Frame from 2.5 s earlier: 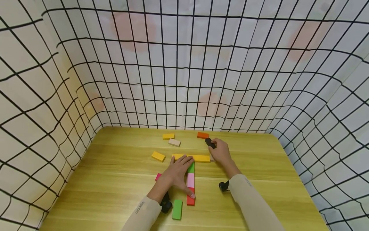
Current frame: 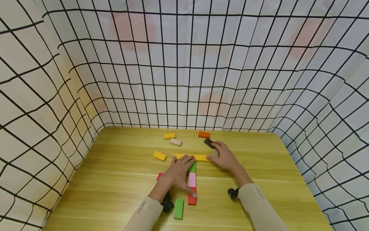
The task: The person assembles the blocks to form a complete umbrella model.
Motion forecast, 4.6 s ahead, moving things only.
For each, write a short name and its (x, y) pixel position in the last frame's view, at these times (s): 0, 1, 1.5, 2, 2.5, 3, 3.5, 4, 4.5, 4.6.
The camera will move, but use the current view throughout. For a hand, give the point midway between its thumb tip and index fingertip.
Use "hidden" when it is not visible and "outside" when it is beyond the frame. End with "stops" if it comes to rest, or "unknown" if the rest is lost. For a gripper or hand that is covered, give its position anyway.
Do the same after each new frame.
right hand: (212, 149) (211, 149) (207, 142) (203, 140) (200, 142) stops

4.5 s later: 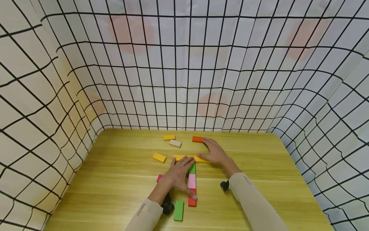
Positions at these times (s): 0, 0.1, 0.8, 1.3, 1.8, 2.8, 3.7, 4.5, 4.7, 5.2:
short yellow block: (159, 157) (159, 157) (159, 157) (159, 157) (159, 157) (159, 157) (160, 157) (161, 157) (163, 157) (167, 153)

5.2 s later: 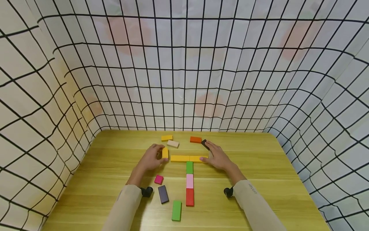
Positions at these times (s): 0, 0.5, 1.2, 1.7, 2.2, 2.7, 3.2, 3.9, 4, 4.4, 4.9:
cream wooden block: (173, 144) (173, 144) (173, 144) (173, 144) (173, 144) (174, 144) (166, 144) (162, 143) (164, 143) (170, 141) (171, 143)
left hand: (169, 153) (170, 154) (170, 154) (170, 154) (170, 153) (173, 144) (166, 145) (164, 144) (166, 143) (172, 142) (172, 142)

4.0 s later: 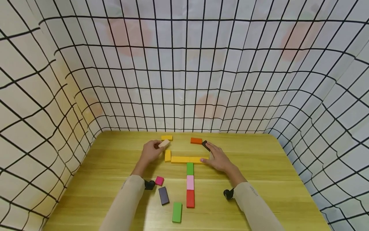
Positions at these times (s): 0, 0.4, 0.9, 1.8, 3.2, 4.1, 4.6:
cream wooden block: (164, 144) (170, 142) (171, 144) stops
left hand: (166, 144) (173, 143) (173, 143) (174, 143) (169, 138) (165, 142) (165, 142)

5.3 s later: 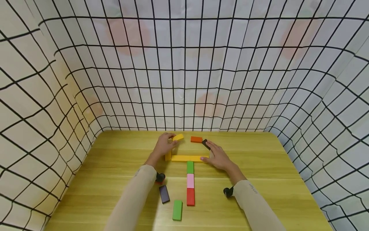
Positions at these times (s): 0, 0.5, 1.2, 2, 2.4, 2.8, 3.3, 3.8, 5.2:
left hand: (180, 138) (186, 138) (186, 138) (185, 140) (185, 140) (185, 138) (184, 148) (183, 149) (177, 168)

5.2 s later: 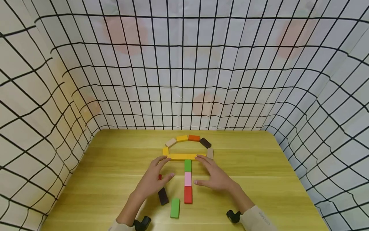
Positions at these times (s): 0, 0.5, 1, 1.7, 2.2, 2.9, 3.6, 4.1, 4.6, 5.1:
left hand: (175, 166) (181, 186) (185, 203) (184, 210) (183, 206) (183, 209) (188, 209) stops
right hand: (197, 168) (189, 180) unknown

